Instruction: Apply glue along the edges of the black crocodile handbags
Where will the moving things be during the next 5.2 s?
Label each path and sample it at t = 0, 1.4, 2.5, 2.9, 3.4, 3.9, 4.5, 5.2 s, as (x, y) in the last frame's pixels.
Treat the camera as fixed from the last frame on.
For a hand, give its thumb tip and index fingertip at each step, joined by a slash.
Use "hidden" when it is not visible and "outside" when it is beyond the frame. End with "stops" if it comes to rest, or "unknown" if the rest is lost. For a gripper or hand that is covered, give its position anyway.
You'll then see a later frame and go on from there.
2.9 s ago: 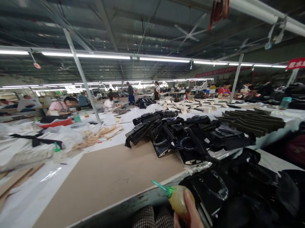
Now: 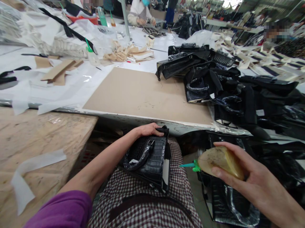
yellow glue bottle with green nozzle: (218, 163) (205, 176) (205, 177) (205, 182) (205, 170) (204, 166) (204, 167) (205, 173)
right hand: (213, 167)/(214, 146) (205, 178)/(204, 162) (204, 178)/(204, 163) (205, 183)/(204, 167) (205, 172)/(207, 160) (201, 168)/(206, 156) (203, 171)/(206, 158) (203, 175)/(205, 161)

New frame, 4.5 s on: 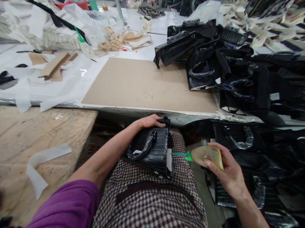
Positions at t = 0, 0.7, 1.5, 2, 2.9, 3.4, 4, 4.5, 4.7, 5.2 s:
yellow glue bottle with green nozzle: (206, 156) (206, 162) (244, 165) (208, 157) (201, 145) (198, 145) (198, 146) (197, 148) stops
black crocodile handbag: (151, 147) (151, 147) (150, 134) (141, 144) (141, 142) (139, 143) (139, 143) stops
left hand: (166, 128)/(167, 128) (166, 127)/(167, 128) (156, 119)/(161, 120) (148, 140)/(152, 139) (146, 138)/(150, 138) (146, 140)/(150, 141) (146, 139)/(150, 140) (147, 143)/(151, 143) (148, 144)/(153, 145) (148, 146)/(153, 146)
right hand: (204, 160)/(209, 147) (204, 164)/(207, 150) (250, 164)/(236, 152) (208, 157)/(212, 148) (199, 146)/(205, 138) (197, 145)/(200, 137) (197, 145)/(201, 138) (196, 148)/(198, 140) (195, 148)/(198, 140) (195, 151)/(200, 142)

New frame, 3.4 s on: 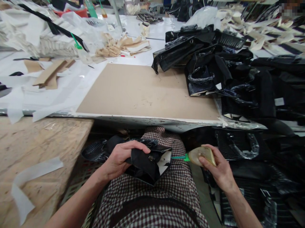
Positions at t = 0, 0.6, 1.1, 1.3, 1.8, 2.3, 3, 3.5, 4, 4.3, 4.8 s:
yellow glue bottle with green nozzle: (201, 156) (200, 157) (200, 160) (199, 160) (200, 160) (200, 162) (201, 173) (203, 181) (203, 188) (202, 176) (199, 178)
black crocodile handbag: (136, 159) (136, 160) (136, 161) (136, 162) (136, 162) (136, 163) (136, 167) stops
left hand: (144, 156)/(148, 156) (144, 156)/(148, 155) (145, 159)/(150, 158) (146, 161)/(151, 161) (146, 162)/(151, 162) (145, 165)/(151, 165) (145, 174)/(152, 173) (145, 173)/(154, 173) (145, 171)/(152, 173) (145, 173)/(151, 174) (143, 168)/(150, 171)
right hand: (200, 157)/(203, 147) (200, 157)/(203, 148) (199, 161)/(201, 150) (198, 161)/(201, 151) (198, 163)/(203, 153) (199, 165)/(204, 154) (200, 171)/(203, 163) (202, 179)/(203, 170) (203, 187)/(204, 175) (201, 175)/(206, 166) (197, 181)/(204, 168)

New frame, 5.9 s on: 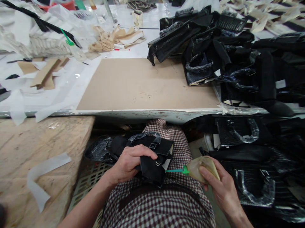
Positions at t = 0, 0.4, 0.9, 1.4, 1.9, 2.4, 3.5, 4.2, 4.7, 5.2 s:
yellow glue bottle with green nozzle: (202, 170) (203, 164) (204, 170) (237, 177) (245, 181) (237, 174) (206, 147) (205, 150) (210, 153) (234, 162)
black crocodile handbag: (139, 155) (139, 155) (139, 154) (142, 150) (144, 171) hidden (143, 166) (143, 168) (143, 167) (116, 142)
left hand: (147, 161)/(155, 161) (146, 160)/(154, 160) (146, 158)/(153, 160) (145, 144)/(146, 143) (125, 138)/(127, 135) unknown
right hand: (201, 167)/(201, 159) (201, 162)/(206, 155) (204, 169)/(202, 161) (248, 177)/(220, 163) (271, 186)/(224, 160) (249, 176)/(234, 158) (203, 150)/(207, 136) (203, 154)/(205, 139) (209, 155)/(209, 142) (253, 159)/(217, 148)

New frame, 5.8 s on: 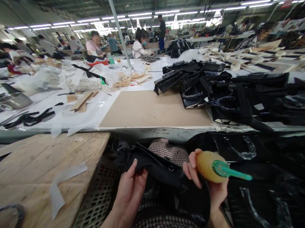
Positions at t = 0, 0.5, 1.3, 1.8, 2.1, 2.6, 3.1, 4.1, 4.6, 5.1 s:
yellow glue bottle with green nozzle: (213, 167) (201, 151) (199, 138) (216, 162) (210, 164) (207, 163) (207, 162) (209, 174) (208, 183) (209, 181)
black crocodile handbag: (160, 172) (162, 167) (152, 166) (152, 168) (156, 169) (157, 169) (157, 168) (156, 166) stops
left hand: (139, 162)/(139, 156) (159, 165)/(167, 155) (157, 149)/(163, 146) (164, 145)/(168, 145) (170, 149)/(173, 151) (170, 148)/(172, 149) (169, 148)/(172, 148) stops
right hand: (228, 170)/(194, 150) (211, 148)/(188, 144) (203, 135)/(199, 137) (213, 160)/(215, 148) (208, 164)/(211, 151) (203, 162)/(208, 152) (203, 161)/(208, 154) (205, 173)/(209, 163) (205, 180)/(207, 168) (206, 181)/(208, 168)

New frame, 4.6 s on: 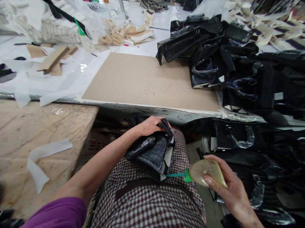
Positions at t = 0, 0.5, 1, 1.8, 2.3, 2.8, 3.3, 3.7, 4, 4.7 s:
yellow glue bottle with green nozzle: (206, 173) (206, 171) (205, 154) (207, 162) (235, 163) (206, 154) (191, 136) (189, 135) (190, 137) (191, 139)
black crocodile handbag: (152, 150) (151, 150) (151, 150) (151, 150) (146, 125) (126, 150) (128, 142) stops
left hand: (167, 130)/(171, 130) (168, 130)/(171, 131) (168, 130)/(171, 130) (167, 130)/(171, 130) (151, 118)/(162, 113) (138, 155)/(146, 147) (139, 149)/(146, 144) (140, 149)/(148, 145) (139, 151)/(147, 146) (140, 153)/(148, 148)
right hand: (204, 171)/(207, 158) (205, 172)/(207, 157) (203, 156)/(209, 146) (205, 164)/(209, 152) (242, 162)/(232, 154) (206, 154)/(207, 145) (189, 137)/(194, 129) (187, 137)/(191, 128) (188, 138)/(191, 129) (189, 141)/(193, 132)

